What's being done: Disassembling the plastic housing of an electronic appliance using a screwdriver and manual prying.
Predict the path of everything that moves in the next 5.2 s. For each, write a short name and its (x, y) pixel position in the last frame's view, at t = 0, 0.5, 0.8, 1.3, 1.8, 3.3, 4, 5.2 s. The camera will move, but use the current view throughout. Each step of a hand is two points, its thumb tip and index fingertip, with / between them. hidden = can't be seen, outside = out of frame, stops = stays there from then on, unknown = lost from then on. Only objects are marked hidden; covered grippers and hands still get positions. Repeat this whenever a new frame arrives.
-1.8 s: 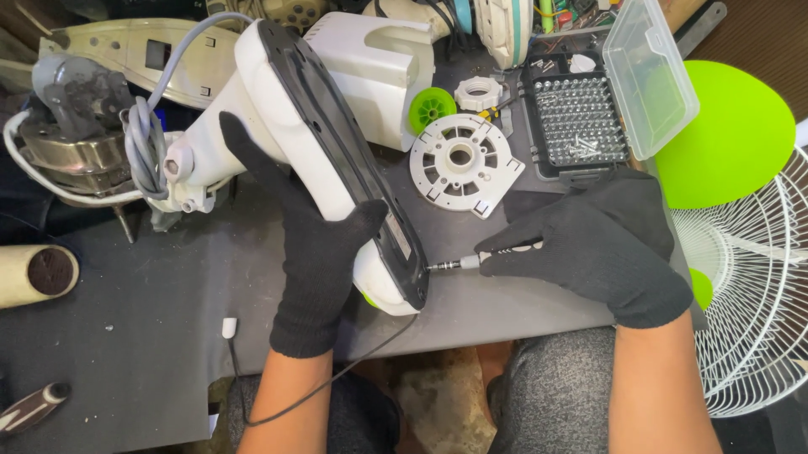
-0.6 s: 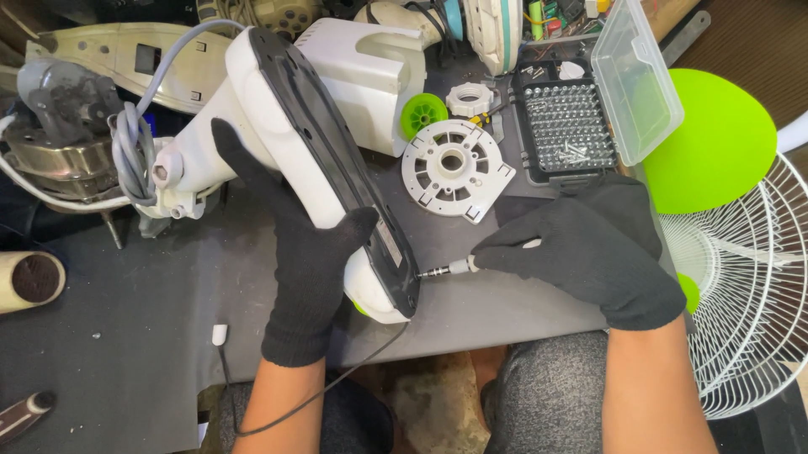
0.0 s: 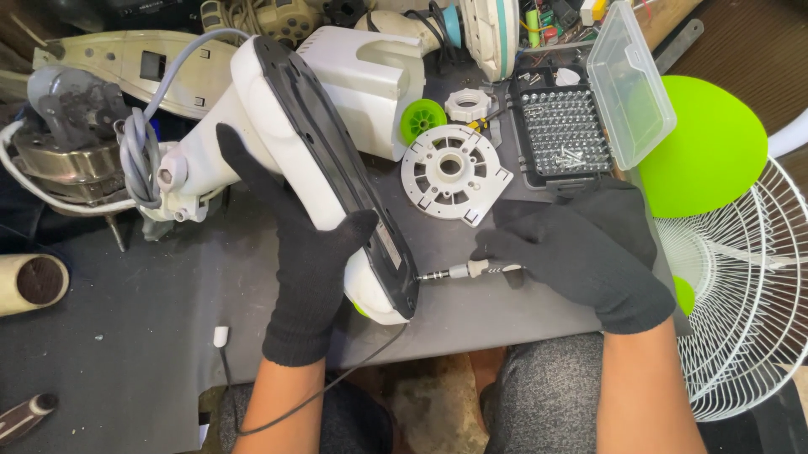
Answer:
right hand: (484, 238)/(474, 247) (476, 270)/(472, 253) (491, 256)/(475, 252) (495, 247)/(476, 238) (482, 231)/(479, 225) (482, 256)/(475, 234) (488, 267)/(474, 242) (480, 250)/(484, 239)

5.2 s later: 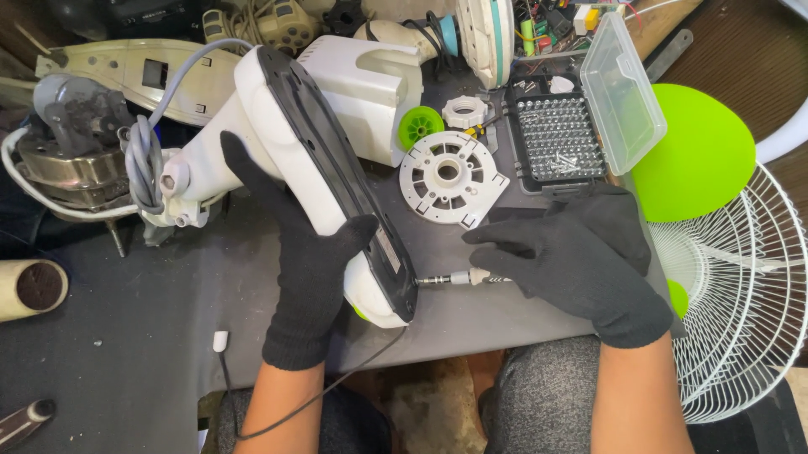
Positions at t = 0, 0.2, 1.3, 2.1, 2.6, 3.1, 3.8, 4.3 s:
gray precision screwdriver: (478, 276) (478, 275) (480, 249) (529, 261) (522, 267) (519, 272) (496, 269) (480, 267)
small silver screw: hidden hidden (412, 249) hidden hidden hidden (421, 244) (547, 188)
right hand: (478, 253)/(482, 242) (488, 256)/(472, 245) (486, 250)/(481, 220) (415, 247)/(419, 244) (416, 237)/(425, 244) (431, 233)/(427, 243) (424, 220)/(438, 218) (553, 176)/(553, 175)

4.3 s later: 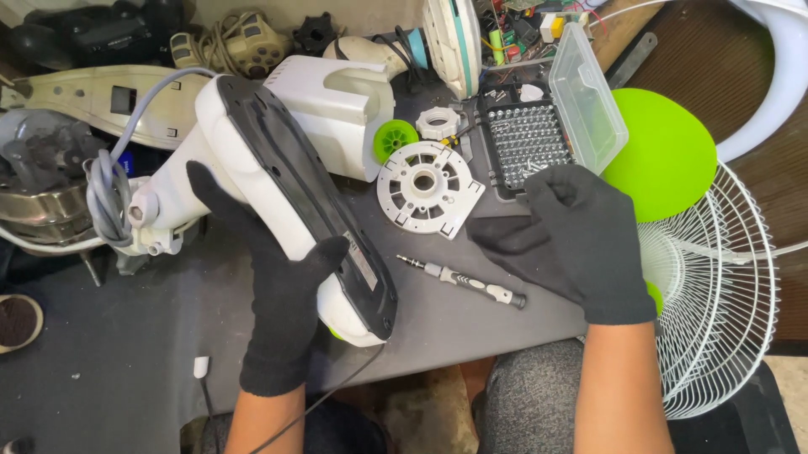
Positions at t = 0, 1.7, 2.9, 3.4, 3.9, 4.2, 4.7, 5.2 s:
black base cover plate: (312, 202) (312, 197) (310, 200) (313, 198) (310, 198) (312, 197) (312, 184) (313, 193)
screwdriver bit case with clear lid: (528, 144) (537, 136) (533, 127) (530, 128) stops
left hand: (340, 235)/(202, 174) (342, 229)/(214, 165) (335, 237)/(207, 173) (339, 233)/(199, 166) (342, 226)/(201, 161) (345, 222)/(202, 155) (336, 220)/(199, 169) (326, 219)/(196, 175)
right hand: (524, 184)/(525, 182) (582, 163)/(600, 148) (494, 202)/(502, 167) (476, 195)/(506, 161) (484, 204)/(503, 148) (453, 187)/(468, 154) (344, 297)/(358, 194) (352, 281)/(341, 212)

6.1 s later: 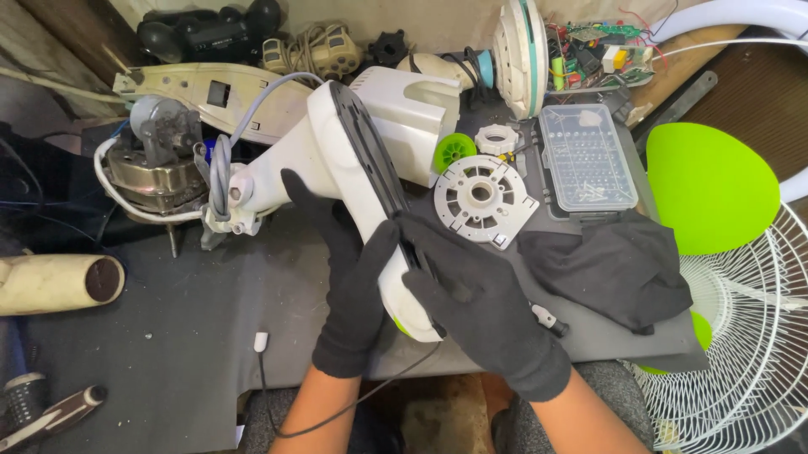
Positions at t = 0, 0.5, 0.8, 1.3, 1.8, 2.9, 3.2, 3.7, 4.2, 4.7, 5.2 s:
black base cover plate: (383, 195) (381, 190) (384, 196) (387, 200) (386, 201) (391, 208) (393, 205) (394, 207) (394, 202) (397, 208) (410, 198)
left hand: (389, 223)/(286, 173) (379, 215)/(285, 174) (366, 217)/(268, 195) (337, 223)/(295, 188) (369, 212)/(379, 183) (367, 212)/(394, 197) (369, 211)/(389, 194) (368, 211)/(390, 192) (370, 206)/(385, 183) (368, 212)/(384, 191) (375, 211)/(379, 183)
right hand: (403, 280)/(400, 218) (388, 200)/(380, 142) (390, 257)/(402, 181) (384, 249)/(392, 185) (387, 241)/(402, 185) (439, 334)/(412, 248) (447, 343)/(415, 261) (457, 343)/(420, 273) (461, 337)/(429, 269) (439, 348)/(412, 266) (428, 321)/(412, 226)

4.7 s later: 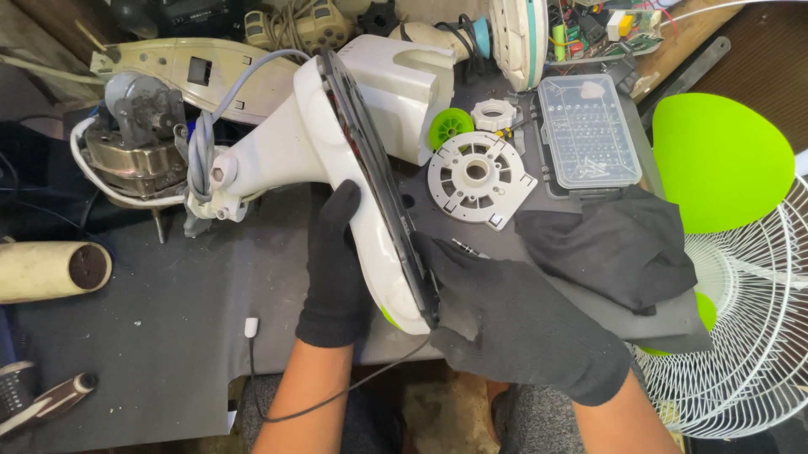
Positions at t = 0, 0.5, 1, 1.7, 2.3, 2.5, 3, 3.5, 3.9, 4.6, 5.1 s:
white fan base housing with motor: (340, 170) (349, 172) (346, 174) (350, 175) (340, 184) (321, 184) (329, 184) (357, 183) (362, 180) (346, 185) (338, 198)
black base cover plate: (381, 183) (394, 169) (427, 171) (480, 150) (514, 142) (508, 144) (519, 146) (514, 143) (515, 187) stops
left hand: (353, 189)/(371, 167) (360, 188)/(367, 160) (353, 169)/(345, 154) (319, 158)/(353, 141) (237, 117)/(282, 92) (215, 120)/(260, 94) (218, 118)/(258, 93) (250, 130)/(301, 109) (315, 175)/(315, 153) (387, 239)/(249, 176) (381, 285)/(302, 199)
right hand: (428, 330)/(399, 244) (412, 301)/(398, 202) (455, 257)/(436, 217) (553, 197)/(557, 177) (571, 179)/(586, 156) (568, 180)/(584, 149) (574, 179)/(596, 137) (512, 188)/(551, 141) (415, 185)/(414, 171) (419, 183)/(395, 157) (459, 182)/(383, 159)

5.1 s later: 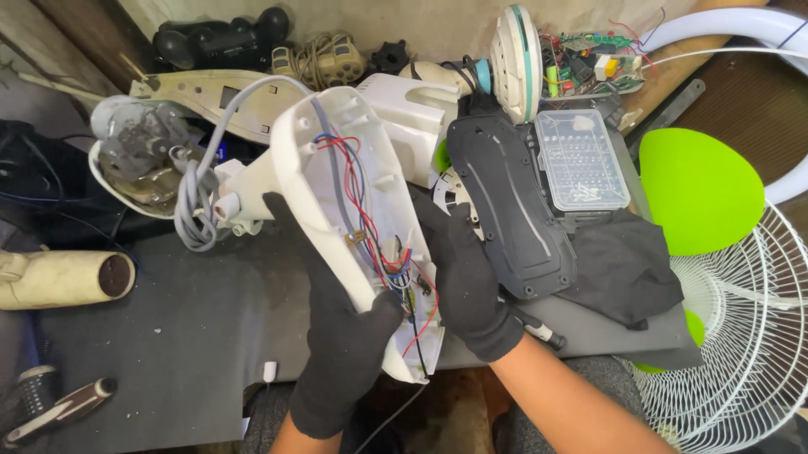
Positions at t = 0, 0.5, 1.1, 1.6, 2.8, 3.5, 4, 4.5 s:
white fan base housing with motor: (350, 217) (359, 207) (353, 199) (347, 204) stops
left hand: (388, 297)/(315, 217) (371, 306)/(322, 209) (350, 272)/(318, 174) (313, 213)/(310, 178) (314, 209)/(311, 179) (314, 210)/(307, 172) stops
right hand: (461, 204)/(391, 182) (506, 220)/(430, 180) (454, 199)/(424, 172) (440, 216)/(429, 189) (387, 318)/(384, 305) (389, 334)/(383, 322) (390, 336)/(381, 323) (423, 293)/(411, 281)

